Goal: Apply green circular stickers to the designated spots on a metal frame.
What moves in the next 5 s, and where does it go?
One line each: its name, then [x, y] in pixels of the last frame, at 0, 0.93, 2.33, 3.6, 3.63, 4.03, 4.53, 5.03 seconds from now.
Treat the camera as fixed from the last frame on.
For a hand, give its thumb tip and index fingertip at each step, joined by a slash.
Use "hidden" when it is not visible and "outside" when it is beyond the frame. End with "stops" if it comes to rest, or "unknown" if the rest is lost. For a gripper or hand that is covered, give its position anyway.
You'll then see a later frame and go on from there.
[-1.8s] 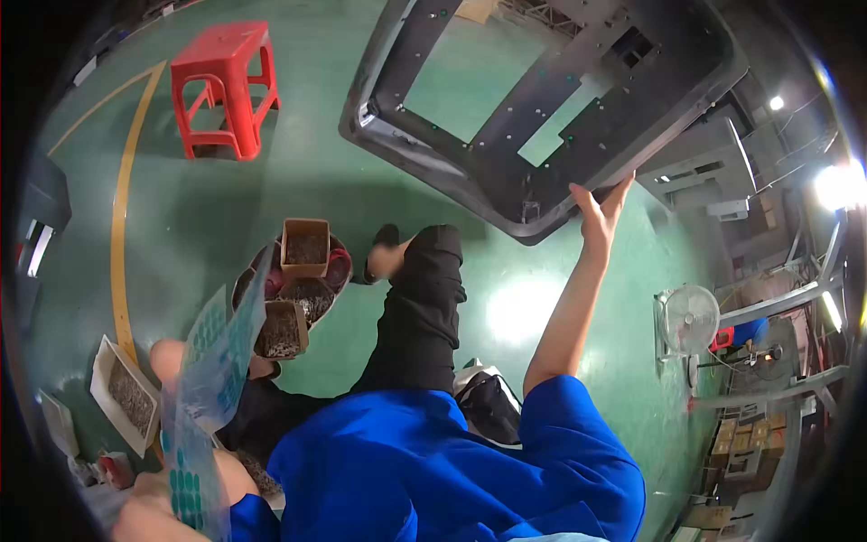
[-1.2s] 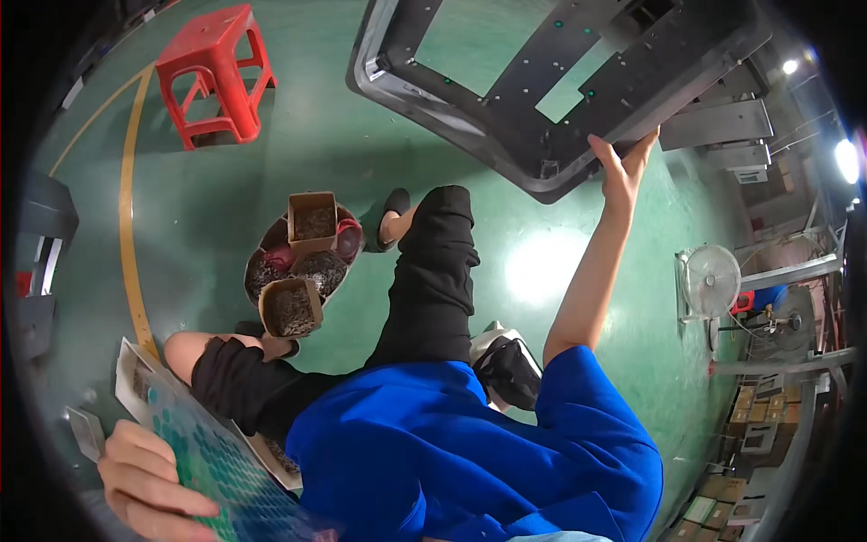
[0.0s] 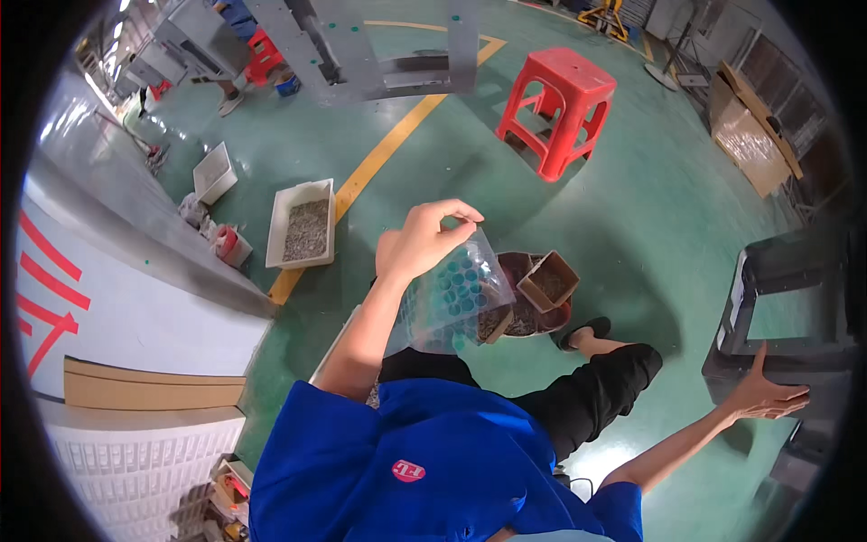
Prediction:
clear sheets of green dot stickers: [450, 295] [510, 140] [323, 227] [246, 183] [260, 182] [305, 175] [346, 171] [362, 161]
gray metal frame with cutouts: [786, 325] [789, 341] [756, 363] stops
gray metal frame with cutouts: [379, 41] [401, 44] [376, 67] [318, 74] [328, 71] [362, 77] [397, 58] [444, 29]
left hand: [471, 226]/[474, 221] [498, 73]/[475, 50] [364, 156]/[355, 124] [271, 99]/[265, 83] [277, 94]/[271, 78] [322, 72]/[316, 49] [362, 102]/[328, 70] [387, 111]/[341, 77]
right hand: [771, 337]/[809, 383] [756, 361]/[778, 356] [464, 249]/[478, 178] [478, 338]/[479, 326] [478, 343]/[480, 333] [515, 319]/[515, 315] [529, 286]/[527, 285] [526, 290]/[526, 291]

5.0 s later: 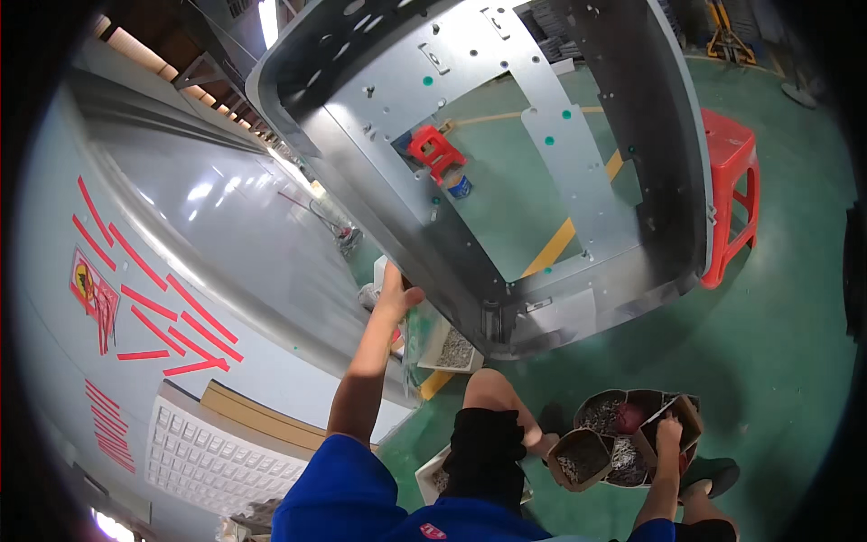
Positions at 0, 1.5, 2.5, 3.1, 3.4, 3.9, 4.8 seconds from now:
clear sheets of green dot stickers: [413, 332] [427, 377] [566, 467] [525, 431] [526, 435] [498, 402] [494, 397]
gray metal frame with cutouts: [494, 169] [536, 239] [210, 505] outside outside outside hidden
left hand: [416, 295]/[407, 244] [459, 317]/[443, 228] [713, 503]/[730, 402] [599, 371]/[590, 340] [608, 411]/[611, 363] [534, 343]/[543, 335] [524, 340]/[525, 331]
right hand: [658, 426]/[658, 427] [674, 432]/[679, 440] [732, 457]/[737, 449] [711, 472]/[731, 447] [705, 469]/[711, 467] [705, 491]/[717, 479] [654, 473]/[659, 464]

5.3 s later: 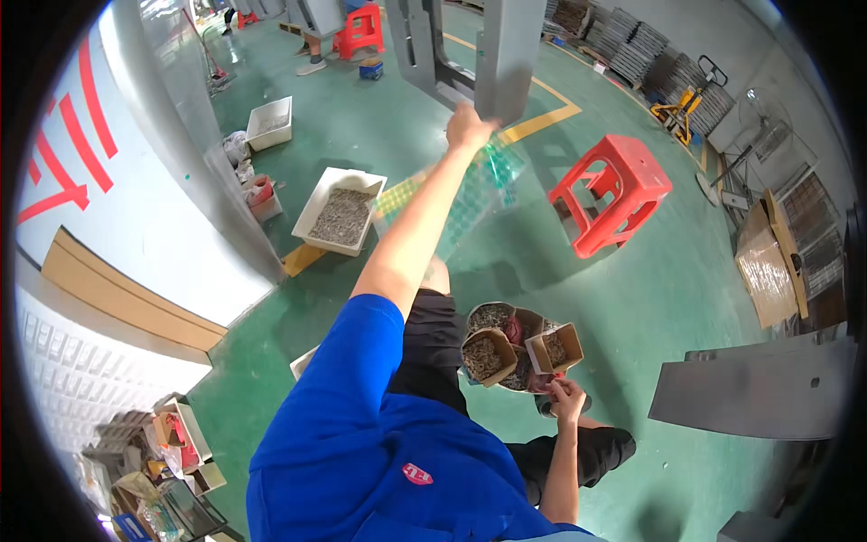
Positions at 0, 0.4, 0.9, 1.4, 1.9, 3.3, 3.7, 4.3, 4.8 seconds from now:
clear sheets of green dot stickers: [461, 192] [467, 164] [348, 194] [344, 142] [361, 121] [387, 127] [411, 145] [446, 162] [484, 194]
gray metal frame with cutouts: [467, 54] [469, 51] [388, 31] [412, 34] [452, 36] [514, 110] [549, 101] [585, 83] [623, 87]
small metal screw: [550, 383] [539, 393] [534, 387] [528, 387] [522, 387] [517, 389] [520, 388] [513, 394] [510, 399]
left hand: [497, 121]/[465, 106] [509, 100]/[476, 93] [387, 111]/[330, 78] [387, 82]/[362, 59] [415, 71]/[386, 51] [440, 74]/[438, 55] [455, 84]/[448, 56] [486, 96]/[454, 57] [543, 120]/[471, 70]
right hand: [553, 381]/[553, 379] [544, 390]/[544, 387] [539, 386]/[539, 383] [535, 386]/[535, 383] [524, 389]/[527, 387] [518, 391]/[525, 389] [521, 390]/[526, 384] [511, 396]/[519, 392] [508, 402]/[517, 398]

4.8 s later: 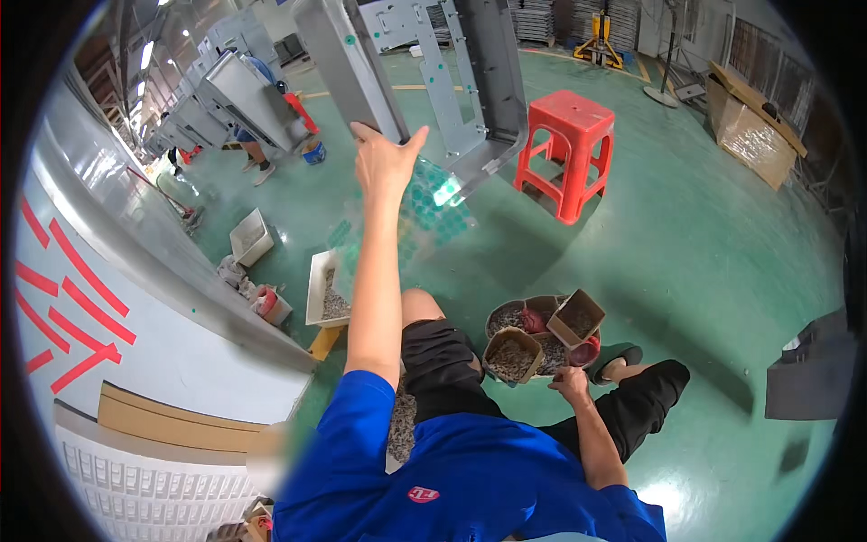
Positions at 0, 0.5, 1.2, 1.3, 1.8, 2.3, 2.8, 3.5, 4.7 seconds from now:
clear sheets of green dot stickers: [413, 220] [419, 254] [429, 268] [426, 268] [430, 348] [449, 370] [462, 383] [457, 382] [459, 401]
gray metal frame with cutouts: [420, 81] [402, 93] [482, 65] stops
small metal screw: [551, 385] [552, 385] [566, 320] [562, 312] [525, 322] [542, 328] [541, 337] [553, 347] [527, 360]
left hand: [427, 134]/[354, 128] [474, 157]/[417, 128] [483, 202]/[476, 188] [474, 203]/[471, 192] [510, 315]/[516, 303] [535, 340]/[528, 334] [537, 344]/[523, 347] [541, 362]/[532, 358] [522, 360]/[522, 373]
right hand: [550, 388]/[557, 381] [552, 385]/[557, 380] [569, 326]/[569, 316] [569, 320]/[569, 309] [533, 331]/[536, 323] [544, 333]/[548, 326] [543, 341]/[548, 336] [558, 353]/[557, 345] [543, 374]/[535, 359]

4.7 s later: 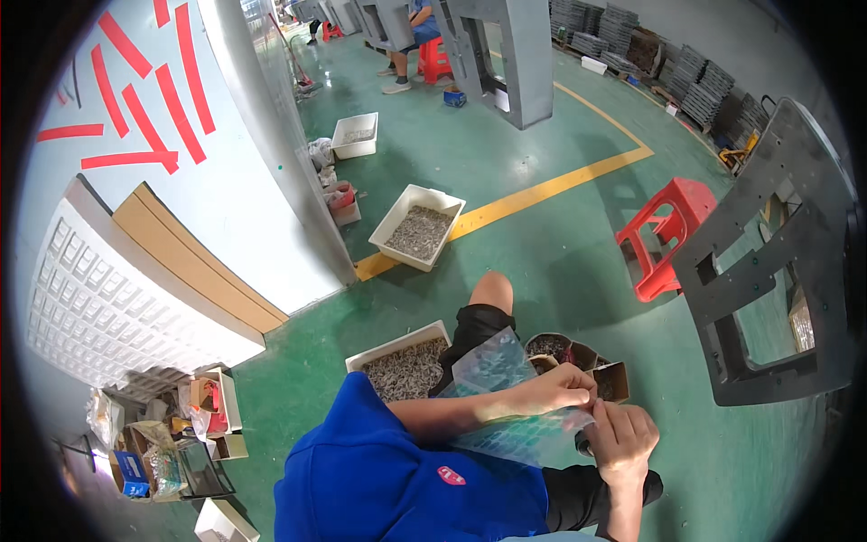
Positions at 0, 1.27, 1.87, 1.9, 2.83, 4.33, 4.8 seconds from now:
clear sheets of green dot stickers: [512, 404] [503, 200] [518, 167] [518, 168] [531, 211] [586, 267] [584, 276]
gray metal frame with cutouts: [501, 57] [501, 57] [534, 35] [534, 33] [507, 16] [583, 95] [592, 136]
small metal screw: [593, 402] [605, 337] outside outside hidden hidden hidden
left hand: [590, 400]/[580, 411] [537, 143]/[526, 146] [574, 128]/[564, 113] [575, 129]/[564, 114] [587, 167]/[574, 147] [660, 218]/[638, 201] [659, 235]/[642, 207]
right hand: [596, 422]/[603, 406] [617, 352]/[615, 338] [618, 19]/[619, 14] outside outside outside unknown

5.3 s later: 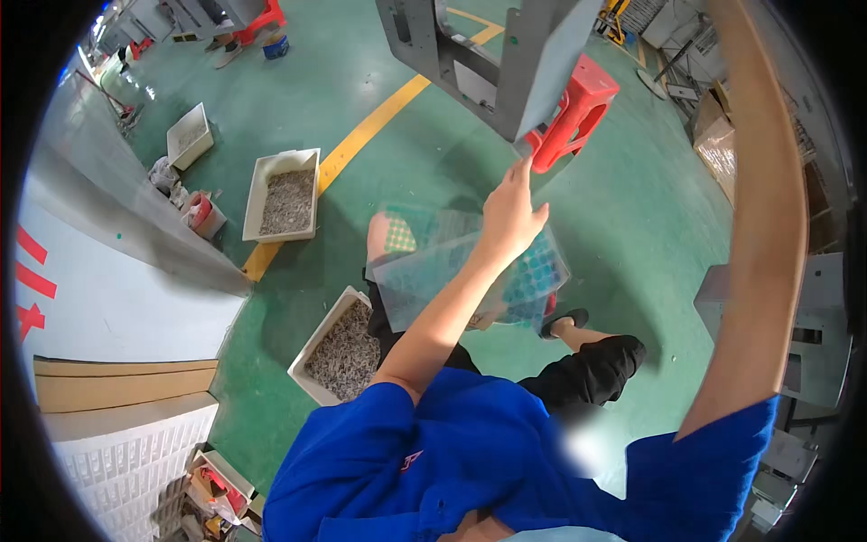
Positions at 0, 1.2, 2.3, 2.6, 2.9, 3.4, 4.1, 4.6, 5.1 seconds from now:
clear sheets of green dot stickers: [467, 268] [314, 163] [360, 115] [352, 126] [367, 126] [397, 144] [423, 183] [463, 211] [487, 243]
gray metal frame with cutouts: [488, 54] [403, 19] [478, 42] [470, 47] [490, 32] [520, 44] [556, 40] [579, 54] [608, 101]
left hand: [545, 203]/[525, 153] [346, 68]/[296, 44] [406, 58]/[388, 32] [402, 61]/[388, 37] [420, 62]/[401, 31] [460, 81]/[432, 38] [502, 120]/[460, 61] [539, 142]/[488, 75] [590, 184]/[524, 105]

